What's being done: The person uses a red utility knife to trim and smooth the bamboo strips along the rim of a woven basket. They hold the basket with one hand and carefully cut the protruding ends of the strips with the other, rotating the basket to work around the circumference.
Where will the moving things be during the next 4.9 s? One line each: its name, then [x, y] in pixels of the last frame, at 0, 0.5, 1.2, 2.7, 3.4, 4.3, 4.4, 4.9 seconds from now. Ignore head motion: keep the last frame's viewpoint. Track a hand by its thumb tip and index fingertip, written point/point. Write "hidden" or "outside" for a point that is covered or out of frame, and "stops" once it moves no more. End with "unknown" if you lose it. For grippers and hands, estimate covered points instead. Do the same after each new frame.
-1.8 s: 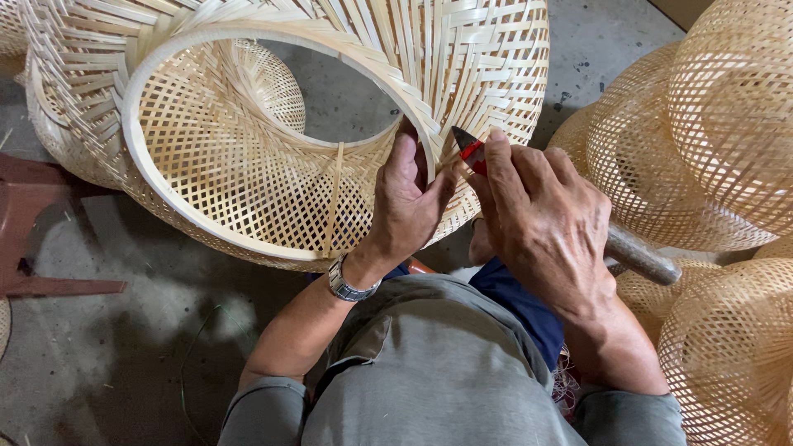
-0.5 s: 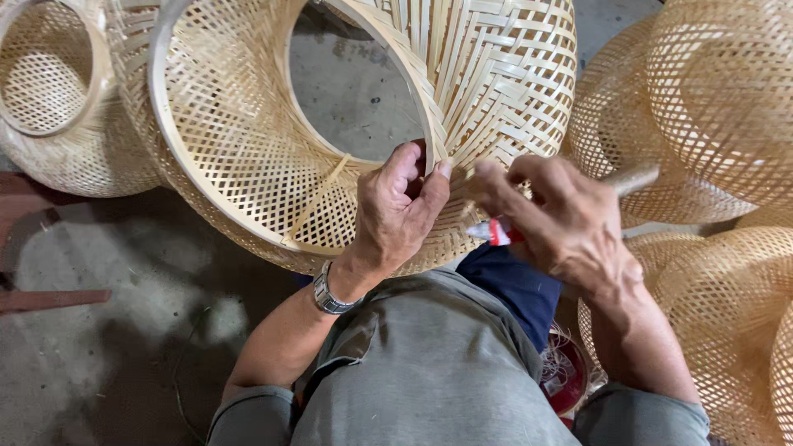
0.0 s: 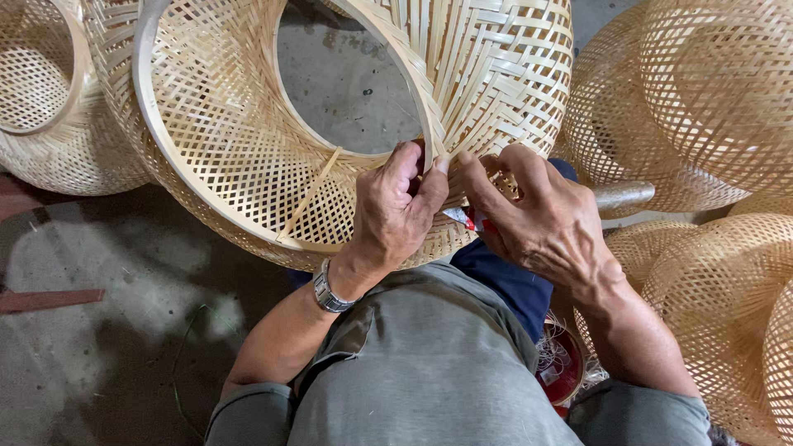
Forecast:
large woven bamboo basket: [316, 144] [318, 146] [320, 145] [318, 143] [333, 151] [319, 147] [315, 145] [312, 143]
red-banded knife with long handle: [475, 219] [475, 220] [476, 220] [497, 209] [544, 203] [506, 191] [503, 190] [498, 187]
left hand: [444, 162]/[434, 163] [445, 165]/[435, 159] [440, 161]/[430, 168] [439, 163]/[434, 162] [444, 177]/[439, 147] [454, 178]/[451, 134] [456, 177]/[450, 135] [461, 180]/[451, 141]
right hand: [474, 203]/[462, 155] [472, 219]/[461, 161] [472, 226]/[460, 158] [475, 187]/[481, 145] [498, 178]/[543, 130] [501, 210]/[525, 156] [498, 210]/[522, 162] [491, 208]/[515, 160]

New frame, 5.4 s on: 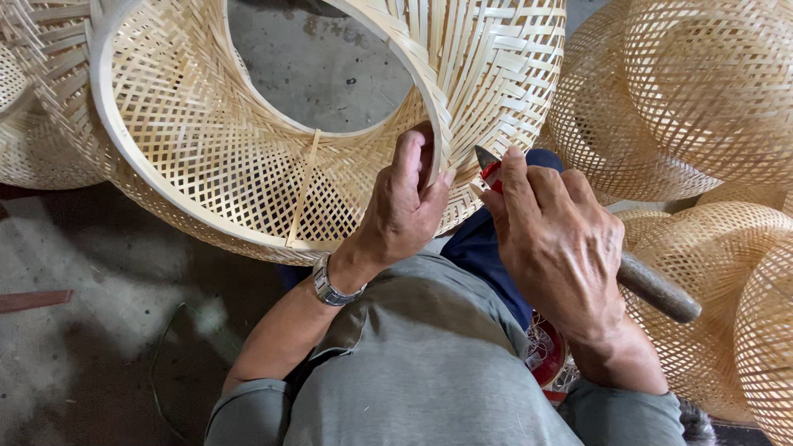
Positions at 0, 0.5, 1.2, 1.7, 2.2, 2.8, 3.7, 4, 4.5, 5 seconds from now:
large woven bamboo basket: [285, 130] [283, 127] [281, 124] [281, 123] [277, 120] [274, 116] [273, 120] [273, 119] [271, 118] [259, 113]
red-banded knife with long handle: [493, 172] [502, 170] [473, 162] [470, 158] [468, 149] [459, 143] [461, 154] [458, 154] [460, 145] [455, 114]
left hand: [448, 175]/[419, 127] [458, 179]/[431, 133] [447, 161]/[435, 110] [449, 154]/[438, 101] [440, 150]/[431, 96] [432, 162]/[430, 90] [431, 157]/[425, 76] [432, 158]/[423, 77] [439, 152]/[424, 76] [441, 122]/[421, 61]
right hand: [482, 197]/[509, 147] [501, 200]/[522, 155] [469, 195]/[492, 138] [469, 188]/[488, 132] [469, 182]/[480, 126] [457, 179]/[478, 121] [465, 194]/[483, 134] [476, 202]/[478, 137] [483, 189]/[483, 127] [483, 167]/[475, 103]

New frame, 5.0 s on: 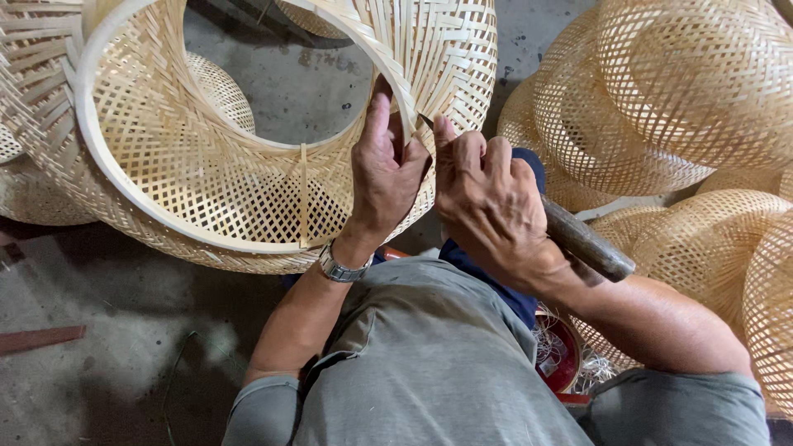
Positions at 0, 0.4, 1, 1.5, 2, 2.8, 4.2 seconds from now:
red-banded knife with long handle: [430, 125] [428, 119] [433, 108] [431, 98] [427, 96] [411, 108] [425, 125]
left hand: [420, 134]/[395, 81] [423, 123]/[385, 66] [425, 113]/[396, 55] [426, 108]/[396, 56] [419, 107]/[388, 53] [389, 122]/[352, 68] [384, 153]/[356, 82]
right hand: [462, 172]/[446, 113] [451, 165]/[447, 104] [451, 158]/[454, 92] [444, 152]/[455, 87] [445, 138]/[451, 79] [425, 143]/[423, 81] [430, 145]/[447, 121]

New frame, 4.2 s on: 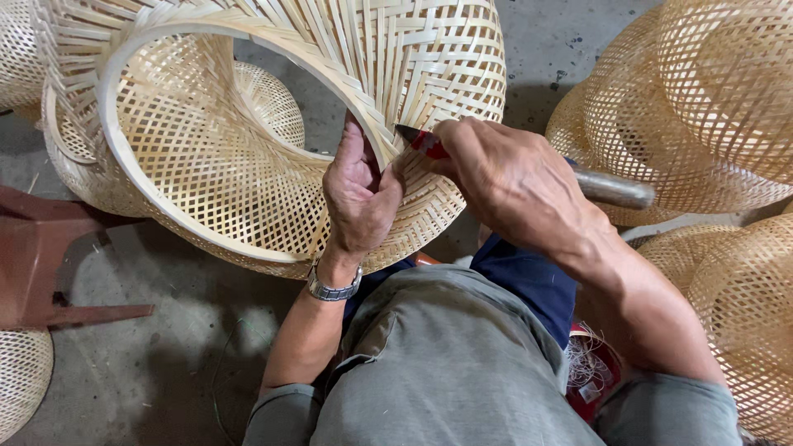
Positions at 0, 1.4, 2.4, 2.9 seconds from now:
large woven bamboo basket: [263, 142] [265, 151] [285, 154] [303, 162]
red-banded knife with long handle: [430, 145] [436, 161] [450, 211] [474, 196]
left hand: [394, 168]/[367, 98] [406, 171]/[380, 110] [411, 193]/[400, 134] [411, 212]/[412, 153]
right hand: [436, 164]/[453, 141] [442, 188]/[446, 150] [453, 207]/[430, 157] [465, 200]/[446, 152]

